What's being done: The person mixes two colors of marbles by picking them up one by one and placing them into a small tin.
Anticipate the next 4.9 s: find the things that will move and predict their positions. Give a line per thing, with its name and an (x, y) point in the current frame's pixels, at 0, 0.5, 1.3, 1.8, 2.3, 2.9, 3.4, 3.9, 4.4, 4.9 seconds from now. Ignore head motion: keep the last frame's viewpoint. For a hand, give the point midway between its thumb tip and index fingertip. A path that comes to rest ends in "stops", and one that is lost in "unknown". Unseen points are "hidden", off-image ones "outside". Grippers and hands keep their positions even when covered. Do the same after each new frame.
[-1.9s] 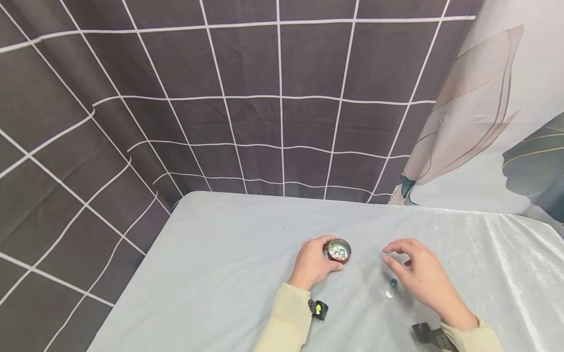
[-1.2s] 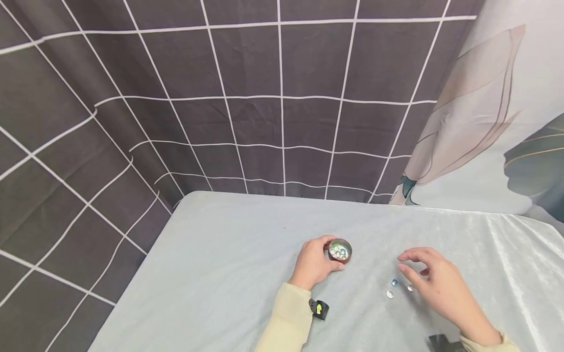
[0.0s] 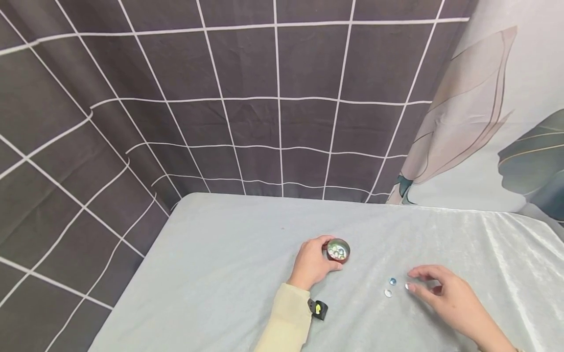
clear glass marble: (407, 286) (407, 286) (407, 286) (409, 286) (409, 285) (409, 281) (409, 275) (399, 267) (387, 260) (378, 255)
right hand: (414, 284) (415, 287) (412, 291) (412, 291) (413, 289) (413, 285) (413, 281) (404, 272) (390, 264) (382, 258)

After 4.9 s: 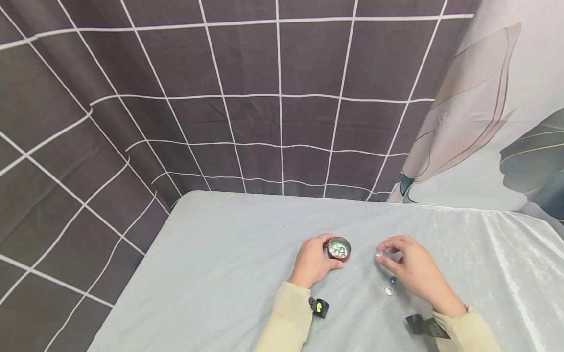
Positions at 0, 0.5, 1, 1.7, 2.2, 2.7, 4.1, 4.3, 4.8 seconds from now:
clear glass marble: (379, 253) (372, 250) (365, 247) (354, 244) (350, 242) (349, 245) hidden hidden hidden
right hand: (383, 257) (375, 252) (369, 250) (358, 247) (354, 246) (353, 248) (364, 250) (366, 251) (372, 253)

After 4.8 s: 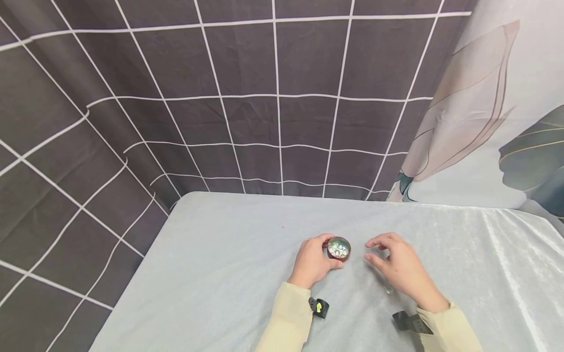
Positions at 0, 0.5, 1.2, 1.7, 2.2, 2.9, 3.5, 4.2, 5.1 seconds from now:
right hand: (372, 252) (379, 256) (389, 257) (393, 265) (393, 270) (396, 276) (397, 279) stops

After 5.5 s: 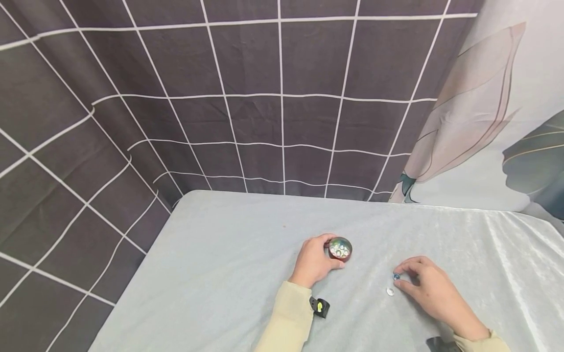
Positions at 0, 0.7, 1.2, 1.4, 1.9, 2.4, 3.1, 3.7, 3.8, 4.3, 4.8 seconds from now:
blue glass marble: (397, 277) (396, 270) (391, 263) (387, 259) (382, 253) (374, 249) (361, 244) (352, 242) (351, 242) (344, 241) (344, 242)
right hand: (400, 281) (399, 275) (395, 267) (391, 263) (385, 257) (379, 251) (365, 247) (356, 245) (355, 245) (350, 244) (349, 245)

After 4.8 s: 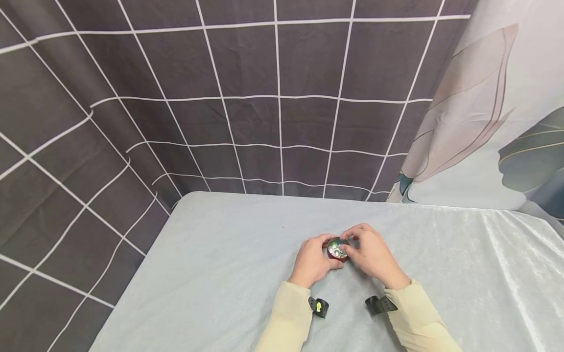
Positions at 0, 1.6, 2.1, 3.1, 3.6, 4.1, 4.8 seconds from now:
right hand: (348, 245) (370, 252) (379, 260) (390, 276) (392, 282) (394, 290) (392, 292)

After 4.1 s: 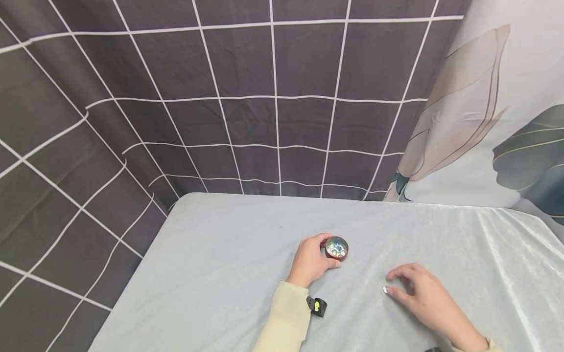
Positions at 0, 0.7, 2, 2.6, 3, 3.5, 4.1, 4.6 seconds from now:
clear glass marble: (385, 289) (385, 289) (386, 288) (388, 283) (387, 278) (384, 267) (374, 256) (365, 252)
right hand: (391, 288) (390, 290) (391, 295) (392, 287) (392, 281) (388, 270) (378, 260) (369, 254)

